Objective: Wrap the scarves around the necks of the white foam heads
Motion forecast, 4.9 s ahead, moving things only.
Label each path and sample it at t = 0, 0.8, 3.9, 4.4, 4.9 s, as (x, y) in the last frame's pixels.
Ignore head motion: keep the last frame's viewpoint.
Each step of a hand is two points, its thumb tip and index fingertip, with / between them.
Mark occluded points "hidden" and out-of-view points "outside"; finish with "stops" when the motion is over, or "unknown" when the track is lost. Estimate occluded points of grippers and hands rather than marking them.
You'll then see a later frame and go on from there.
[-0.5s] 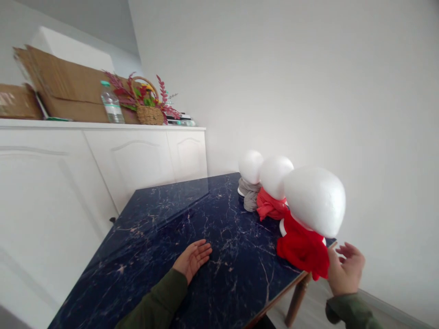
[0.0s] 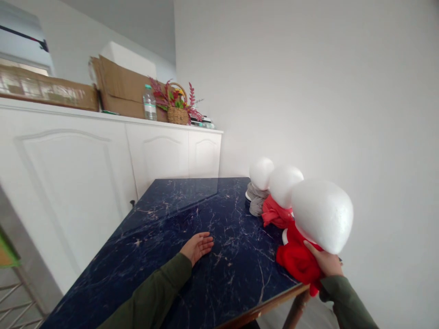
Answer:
white foam head: (321, 218) (337, 217) (218, 194) stops
deep red scarf: (299, 260) (299, 264) (233, 251) (242, 253) (192, 246)
left hand: (204, 237)/(208, 234) (209, 241)/(210, 237) (210, 228)/(213, 237) (235, 279)/(232, 261) (177, 202)/(178, 193)
right hand: (307, 241)/(317, 233) (309, 242)/(326, 227) (252, 242)/(251, 237) unknown

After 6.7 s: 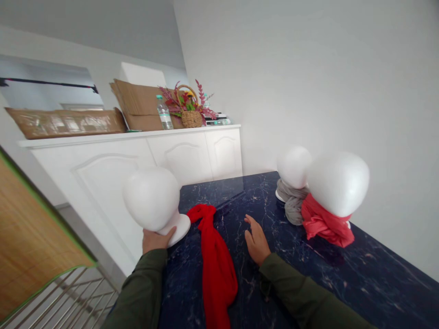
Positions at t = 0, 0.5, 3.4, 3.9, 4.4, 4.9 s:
white foam head: (154, 203) (165, 190) (170, 188) stops
coral pink scarf: (326, 224) (326, 224) (245, 251) (324, 265) (287, 276) (202, 303)
left hand: (175, 227)/(150, 224) (183, 213)/(167, 214) (198, 241)/(198, 235) (244, 289)/(248, 261) outside (199, 223)/(203, 209)
right hand: (248, 232)/(246, 216) (246, 233)/(243, 218) (295, 230)/(291, 231) (353, 251)/(354, 248) unknown

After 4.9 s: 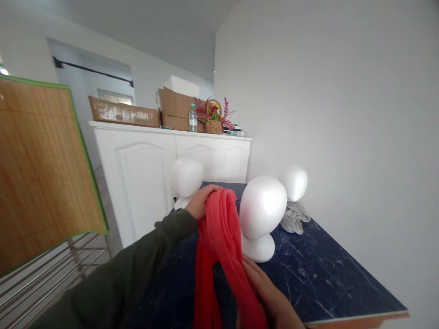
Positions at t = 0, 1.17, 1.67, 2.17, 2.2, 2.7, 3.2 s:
white foam head: (262, 214) (240, 217) (146, 192) (164, 199) (165, 199) (169, 200) (169, 200)
gray scarf: (294, 217) (294, 217) (294, 217) (294, 217) (294, 217) (291, 211) (295, 208)
left hand: (221, 202)/(224, 194) (237, 250)/(238, 234) (173, 220)/(165, 212) unknown
right hand: (239, 316)/(235, 257) (245, 244)/(247, 227) (259, 234)/(263, 221) (309, 218)/(317, 217) (308, 217)/(316, 217) (290, 217)/(302, 215) (301, 207)/(299, 205)

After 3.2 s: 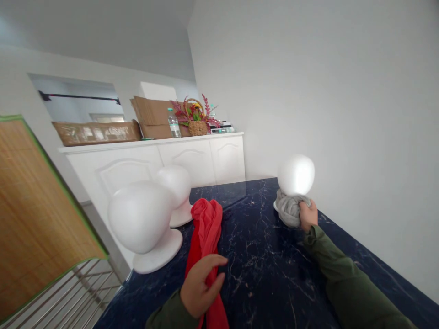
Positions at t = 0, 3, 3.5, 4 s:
white foam head: (296, 178) (284, 265) (284, 265) (280, 265)
gray scarf: (291, 208) outside (206, 259) (210, 265)
left hand: (219, 276)/(225, 264) (228, 316)/(235, 308) (209, 222)/(211, 211) (235, 302)/(242, 269)

